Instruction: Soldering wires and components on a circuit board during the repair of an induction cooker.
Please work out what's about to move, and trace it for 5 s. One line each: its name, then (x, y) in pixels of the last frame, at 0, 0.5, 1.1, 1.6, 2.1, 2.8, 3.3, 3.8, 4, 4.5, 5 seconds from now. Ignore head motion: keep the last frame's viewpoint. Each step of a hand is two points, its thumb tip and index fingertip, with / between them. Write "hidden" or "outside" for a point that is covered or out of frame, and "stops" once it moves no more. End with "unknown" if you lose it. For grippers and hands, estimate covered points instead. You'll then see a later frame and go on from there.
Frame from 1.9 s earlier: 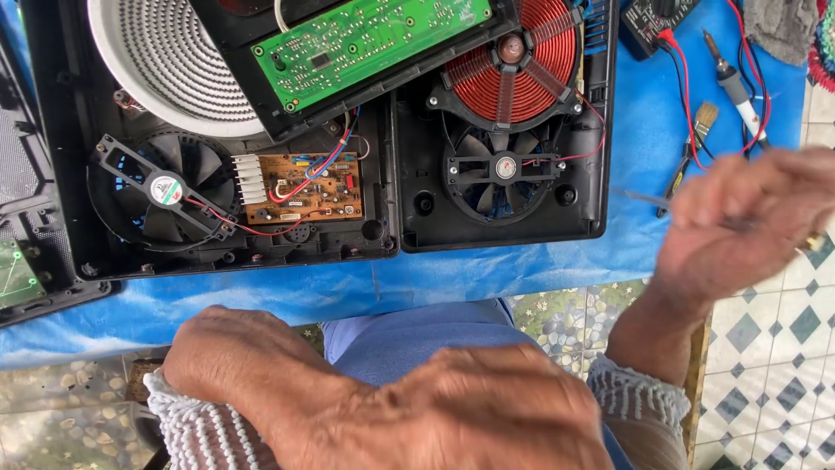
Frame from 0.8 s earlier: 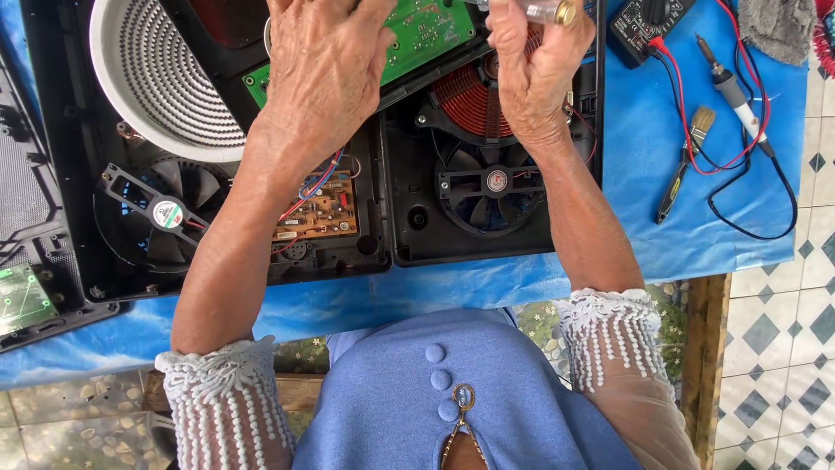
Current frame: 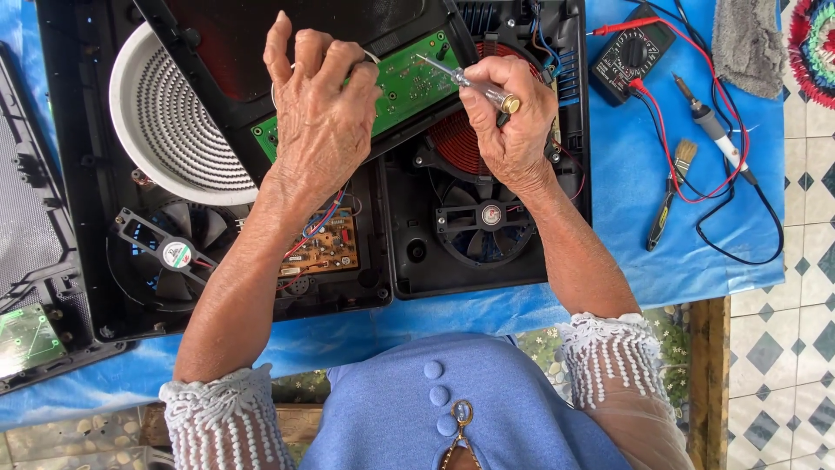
clear-handled tester screwdriver: (470, 82) (465, 84) (462, 91) (463, 92) (462, 91) (464, 89) (462, 89) (468, 90) (468, 92) (467, 94) (491, 96)
left hand: (376, 80)/(372, 75) (372, 81)/(372, 78) (385, 94)/(379, 88) (408, 112)/(404, 109) (414, 123)/(409, 114) stops
right hand: (468, 89)/(472, 75) (466, 92)/(468, 78) (460, 99)/(464, 83) (462, 99)/(465, 84) (457, 92)/(461, 85) (461, 92)/(466, 82) (459, 92)/(463, 84) (465, 95)/(467, 84) (464, 95)/(468, 87) (465, 100)/(469, 89) (496, 86)/(498, 83)

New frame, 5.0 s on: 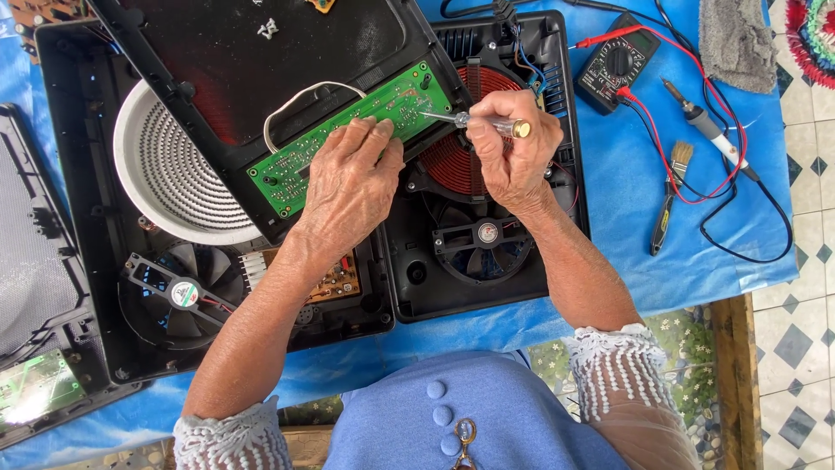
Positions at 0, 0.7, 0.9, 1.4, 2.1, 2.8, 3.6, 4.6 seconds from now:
clear-handled tester screwdriver: (475, 121) (466, 128) (491, 118) (650, 156) (605, 196) stops
white and grey soldering iron: (708, 128) (708, 128) (708, 128) (708, 128) (708, 128) (756, 101) (815, 72) (578, 53)
left hand: (400, 156)/(396, 146) (408, 153)/(401, 144) (420, 149)/(418, 145) (422, 148)/(413, 145) (416, 154)/(417, 148) (410, 149)/(406, 146) (403, 155)/(396, 152) (393, 148)/(390, 154)
right hand: (475, 115)/(478, 112) (457, 125)/(463, 121) (498, 114)/(494, 114) (652, 157)/(655, 153) (729, 130)/(737, 129) (748, 114)/(761, 81) outside/(808, 72) (514, 57)/(513, 36)

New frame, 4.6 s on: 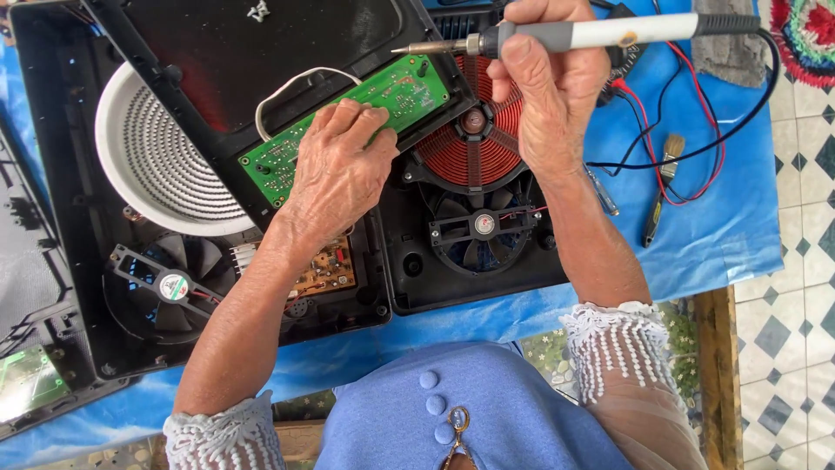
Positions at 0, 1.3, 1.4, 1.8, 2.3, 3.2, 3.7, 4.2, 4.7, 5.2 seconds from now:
white and grey soldering iron: (581, 35) (442, 142) (437, 146) (431, 155) (438, 95) (409, 99) (399, 93) (391, 93) (388, 98) (387, 124)
left hand: (387, 135)/(384, 140) (293, 107)/(299, 110) (298, 109)/(301, 117) (331, 161)/(306, 111) (341, 192)/(310, 113) (344, 194)/(304, 124) (340, 196)/(301, 126) (337, 186)/(301, 126) (331, 188)/(300, 122) (325, 201)/(288, 132)
right hand: (515, 37)/(514, 16) (381, 147)/(380, 129) (380, 152)/(378, 132) (370, 156)/(379, 138) (361, 111)/(367, 89) (332, 118)/(340, 96) (320, 113)/(327, 95) (316, 121)/(324, 107) (324, 119)/(328, 109) (320, 134)/(325, 121)

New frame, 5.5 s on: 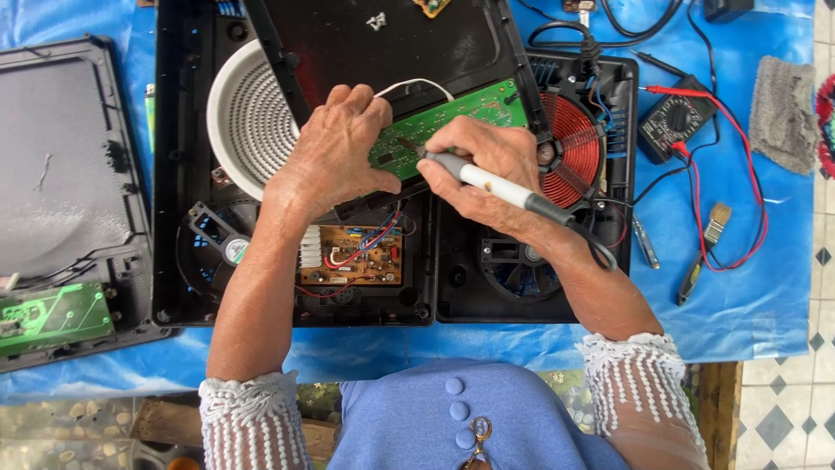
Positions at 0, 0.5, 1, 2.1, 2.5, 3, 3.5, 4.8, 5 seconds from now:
white and grey soldering iron: (480, 179) (480, 179) (485, 174) (506, 157) (508, 150) (505, 158) (488, 160) stops
right hand: (423, 158)/(433, 157) (418, 168)/(417, 158) (428, 162)/(425, 157) (449, 161)/(443, 139) (456, 152)/(456, 129) (452, 158)/(458, 138) (438, 164)/(444, 140) (442, 157)/(448, 137) (442, 158)/(448, 138)

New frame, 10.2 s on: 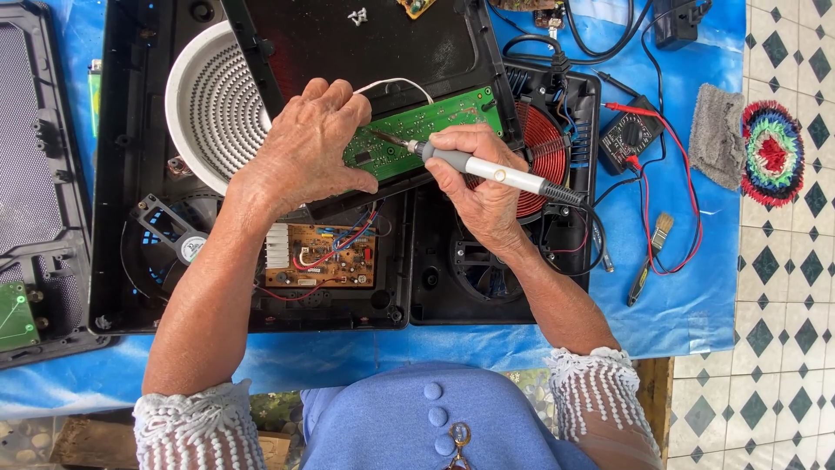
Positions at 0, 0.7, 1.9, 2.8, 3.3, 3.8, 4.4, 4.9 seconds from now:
white and grey soldering iron: (476, 166) (485, 170) (486, 186) stops
right hand: (429, 160)/(438, 141) (435, 163)/(442, 148) (431, 179)/(446, 161) (433, 178)/(447, 157) (434, 174)/(449, 157) stops

